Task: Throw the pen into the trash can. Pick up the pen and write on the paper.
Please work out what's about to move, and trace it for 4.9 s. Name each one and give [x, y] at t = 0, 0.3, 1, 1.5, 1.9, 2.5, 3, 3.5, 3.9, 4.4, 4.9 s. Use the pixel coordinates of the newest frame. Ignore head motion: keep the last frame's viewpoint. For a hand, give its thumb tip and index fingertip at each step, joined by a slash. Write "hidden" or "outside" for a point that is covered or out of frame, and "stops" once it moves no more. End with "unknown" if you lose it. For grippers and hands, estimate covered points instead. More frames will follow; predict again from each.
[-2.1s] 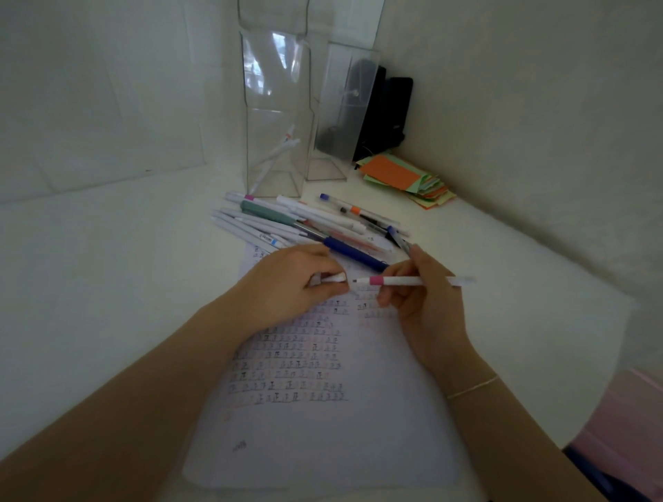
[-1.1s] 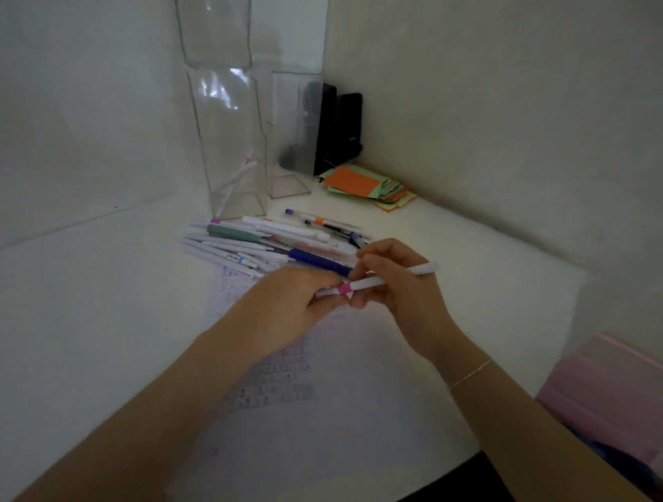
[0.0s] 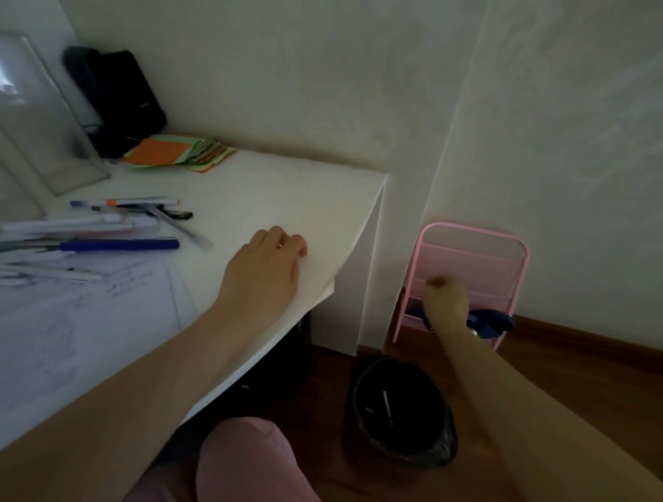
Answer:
white click pen with blue label: hidden hidden [41, 255] outside [48, 201] [167, 235] [168, 241] [171, 241] [164, 240] [122, 243] [110, 246]
left hand: [293, 254]/[301, 252] [165, 197]/[185, 195] [31, 273]/[32, 251] [3, 247]/[44, 248] [34, 255]/[46, 235] [90, 314]/[109, 255] [94, 314]/[114, 259] [89, 316]/[114, 260] [91, 319]/[114, 261] [83, 288]/[118, 272] [88, 291]/[112, 273]
right hand: [431, 287]/[423, 285] [262, 135]/[247, 131] [40, 253]/[49, 255] outside outside/[6, 218] [127, 257]/[131, 264] [127, 264]/[144, 273] [132, 263]/[149, 272] [132, 261]/[139, 272] [53, 246]/[74, 271] [133, 187]/[119, 232]

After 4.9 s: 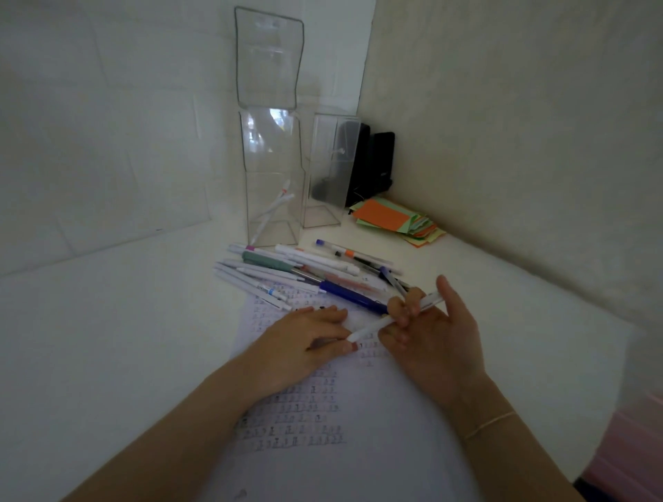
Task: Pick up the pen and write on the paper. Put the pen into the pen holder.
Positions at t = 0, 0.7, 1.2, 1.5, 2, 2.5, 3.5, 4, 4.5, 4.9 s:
white click pen with blue label: [396, 318] [289, 111] [258, 202] [271, 207] stops
white click pen with blue label: [255, 283] hidden hidden hidden hidden [254, 277] [302, 232] [391, 284] [427, 323] [423, 323]
left hand: [354, 345]/[366, 333] [253, 269]/[257, 251] [250, 272]/[263, 265] [265, 294]/[275, 290] [272, 292]/[279, 291] [270, 287]/[275, 273] [291, 267]/[295, 265] [342, 336]/[347, 302] [341, 383]/[353, 319] [342, 383]/[354, 320]
right hand: [435, 273]/[418, 314] [291, 89]/[298, 77] [255, 153]/[257, 166] [301, 202]/[294, 213] [292, 294]/[282, 300] [270, 279]/[271, 272] [312, 186]/[295, 218] [364, 281]/[369, 283] [385, 321]/[394, 338] [384, 324]/[392, 340]

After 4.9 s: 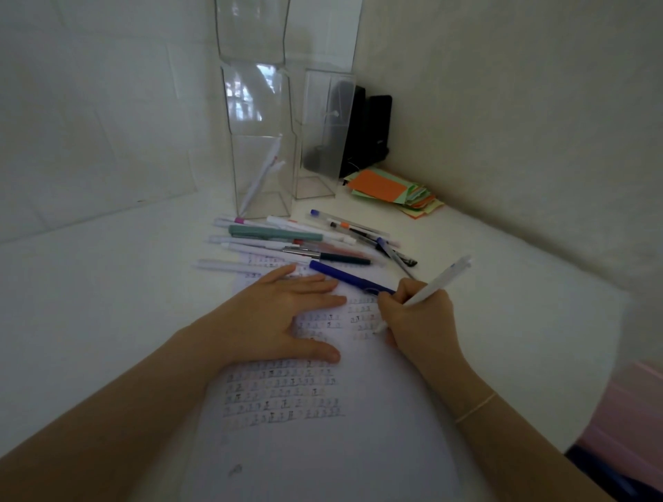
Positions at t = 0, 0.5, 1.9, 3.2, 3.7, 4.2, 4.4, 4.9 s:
white click pen with blue label: [424, 293] [423, 295] [355, 255] [257, 174] stops
white click pen with black label: [240, 268] [240, 268] [240, 268] [265, 261] [289, 255] [280, 241] [338, 233] [431, 291]
left hand: [340, 356]/[351, 292] [340, 354]/[350, 292] [318, 285]/[327, 278] [273, 267]/[277, 257] [296, 253]/[299, 239] [279, 244]/[280, 236] [313, 263]/[298, 238] [331, 329]/[337, 280]
right hand: [382, 295]/[391, 312] [380, 295]/[389, 313] [388, 213]/[350, 252] [291, 186]/[293, 184] [330, 207]/[268, 222] [263, 203]/[240, 221] [344, 195]/[316, 223] [368, 291]/[379, 308]

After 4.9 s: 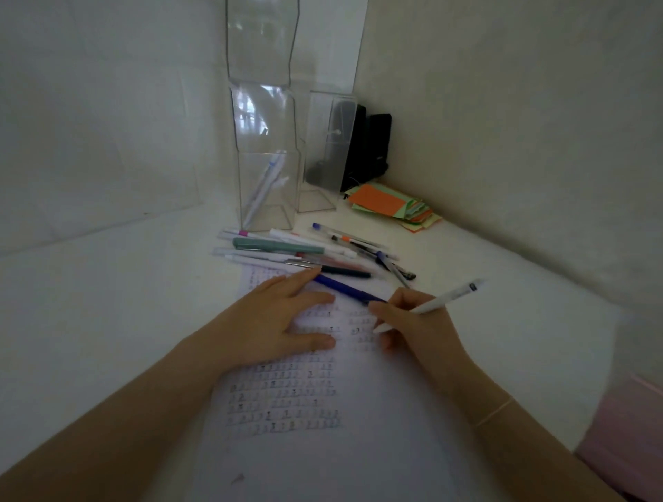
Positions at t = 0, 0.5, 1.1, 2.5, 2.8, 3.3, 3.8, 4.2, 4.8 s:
white click pen with black label: [430, 305] [424, 305] [425, 305] [340, 238] [279, 37] [269, 53] [253, 178] [249, 184] [249, 184]
white click pen with red label: [267, 265] [267, 265] [267, 265] hidden hidden hidden hidden [265, 263] [293, 208]
left hand: [333, 342]/[338, 293] [333, 342]/[338, 293] [333, 342]/[337, 292] [315, 279]/[311, 266] [303, 286]/[299, 267] [305, 282]/[301, 264] [303, 280]/[298, 263] [299, 288]/[288, 274] [274, 255]/[278, 252]
right hand: [368, 305]/[379, 321] [386, 311]/[395, 330] [383, 309]/[393, 330] [371, 177]/[353, 220] [280, 13]/[283, 3] [292, 34]/[287, 8] [250, 127]/[250, 136] [284, 266]/[297, 270] [307, 199]/[297, 203]

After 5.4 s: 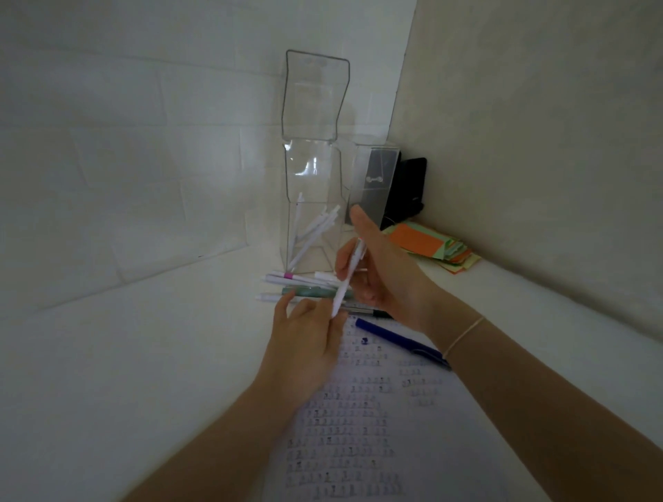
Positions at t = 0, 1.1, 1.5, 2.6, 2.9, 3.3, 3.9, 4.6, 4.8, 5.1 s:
white click pen with red label: [348, 276] [485, 356] [486, 354] [498, 361] [482, 365] [465, 352] [337, 140] [304, 232] stops
blue fountain pen: [404, 342] [404, 342] [404, 342] [404, 342] [404, 342] [404, 342] [404, 342] [404, 342] [401, 342] [425, 293]
left hand: [342, 309]/[341, 314] [444, 427]/[437, 377] [442, 427]/[435, 378] [447, 404]/[443, 371] [441, 387]/[436, 380] [430, 375]/[434, 375] [373, 329]/[375, 307] [369, 332]/[376, 323] [369, 333]/[371, 331] [385, 317]/[366, 281]
right hand: [341, 218]/[339, 272] [447, 359]/[456, 380] [449, 357]/[464, 381] [437, 348]/[450, 369] [491, 319]/[469, 360] [512, 318]/[490, 348] [345, 113]/[350, 120] [358, 182]/[353, 197] [387, 337]/[390, 324] [400, 297]/[414, 294]

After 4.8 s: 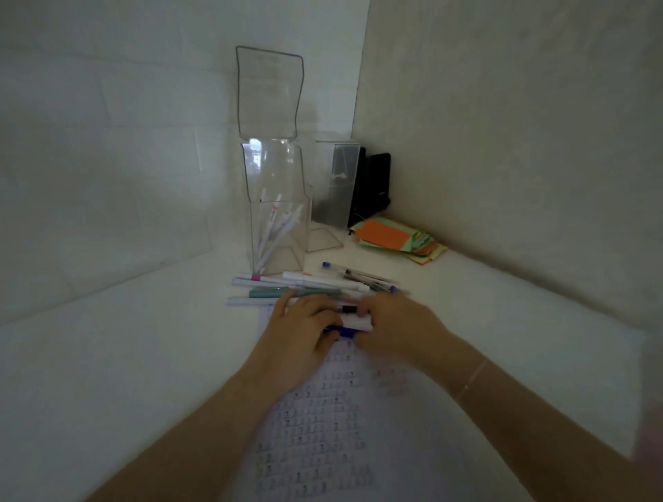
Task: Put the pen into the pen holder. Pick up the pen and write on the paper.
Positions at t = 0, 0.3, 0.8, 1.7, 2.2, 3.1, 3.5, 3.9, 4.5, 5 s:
blue fountain pen: [368, 335] [387, 286] [386, 300] [467, 355] [464, 356] [464, 355] [483, 360] [441, 351] [395, 325] [586, 363]
left hand: [337, 329]/[340, 327] [351, 311]/[331, 277] [362, 318]/[358, 306] [382, 368]/[360, 342] [386, 370]/[362, 342] [381, 372]/[360, 342] [379, 364]/[359, 345] [373, 354]/[357, 351] [368, 335]/[361, 329] [507, 371]/[499, 326]
right hand: [354, 331]/[358, 318] [364, 290]/[377, 286] [356, 285]/[352, 302] [420, 348]/[431, 366] [421, 355]/[424, 366] [424, 358]/[427, 371] [427, 334]/[429, 341] [421, 334]/[423, 340] [380, 307]/[373, 318] [520, 328]/[525, 340]

